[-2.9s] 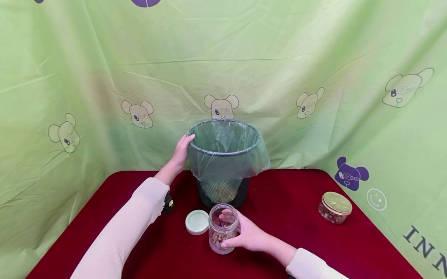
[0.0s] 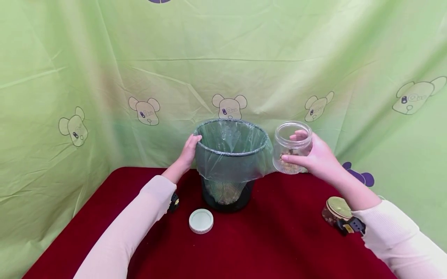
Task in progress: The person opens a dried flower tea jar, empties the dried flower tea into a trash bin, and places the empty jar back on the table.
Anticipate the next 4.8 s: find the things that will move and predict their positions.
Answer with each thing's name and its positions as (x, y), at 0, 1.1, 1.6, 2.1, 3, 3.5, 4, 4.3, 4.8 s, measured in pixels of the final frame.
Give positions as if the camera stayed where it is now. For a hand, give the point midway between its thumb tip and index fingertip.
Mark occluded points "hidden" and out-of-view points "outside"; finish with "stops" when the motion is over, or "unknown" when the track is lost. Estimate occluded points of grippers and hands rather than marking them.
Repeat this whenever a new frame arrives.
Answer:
clear ribbed glass jar: (292, 148) (280, 109) (272, 105) (266, 107) (264, 112) (264, 114) (264, 116) stops
right hand: (294, 146) (284, 107) (276, 104) (270, 108) (266, 113) (268, 110) (268, 113) stops

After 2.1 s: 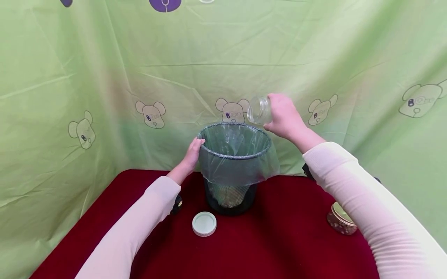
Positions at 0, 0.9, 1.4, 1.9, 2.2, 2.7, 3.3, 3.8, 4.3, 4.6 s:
clear ribbed glass jar: (268, 111) (266, 115) (267, 117) (267, 119) (267, 119) (265, 121) stops
right hand: (273, 111) (269, 116) (270, 114) (270, 116) (270, 117) (268, 117) (267, 118) (266, 118) stops

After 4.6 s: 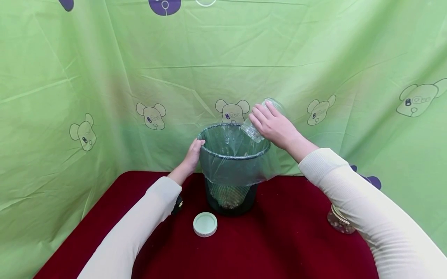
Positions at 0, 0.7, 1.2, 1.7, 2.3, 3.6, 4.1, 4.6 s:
clear ribbed glass jar: (263, 120) (261, 120) (259, 119) (257, 119) (254, 119) (250, 122) (250, 122) (250, 119)
right hand: (263, 117) (260, 119) (257, 119) (254, 121) (250, 123) (247, 129) (247, 130) (246, 126)

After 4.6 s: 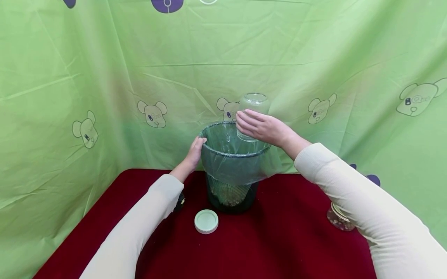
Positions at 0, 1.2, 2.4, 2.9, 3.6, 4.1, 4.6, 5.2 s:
clear ribbed glass jar: (252, 117) (269, 106) (279, 115) (284, 123) (292, 136) (289, 151) (286, 161) (282, 175)
right hand: (248, 124) (274, 105) (284, 113) (289, 121) (292, 132) (289, 147) (287, 158) (284, 172)

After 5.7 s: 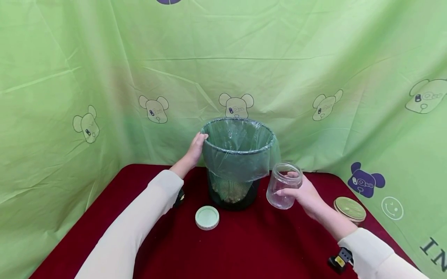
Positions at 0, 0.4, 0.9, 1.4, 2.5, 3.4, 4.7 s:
clear ribbed glass jar: (284, 186) (284, 195) (286, 201) (286, 203) (290, 207) stops
right hand: (288, 182) (288, 193) (291, 200) (292, 203) (296, 206) (299, 201) (345, 184)

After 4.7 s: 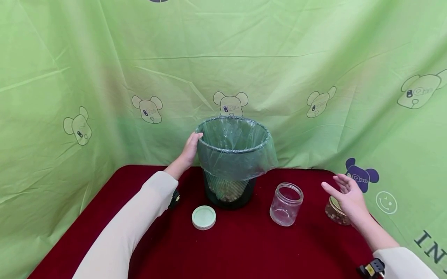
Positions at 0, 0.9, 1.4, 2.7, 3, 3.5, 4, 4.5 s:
short jar with gold lid: (342, 210) (342, 210) (342, 210) (342, 210) (341, 210) (334, 216) (323, 223) (309, 230)
right hand: (339, 180) (362, 202) (347, 210) (345, 213) (343, 214) (336, 220) (327, 228) (315, 234)

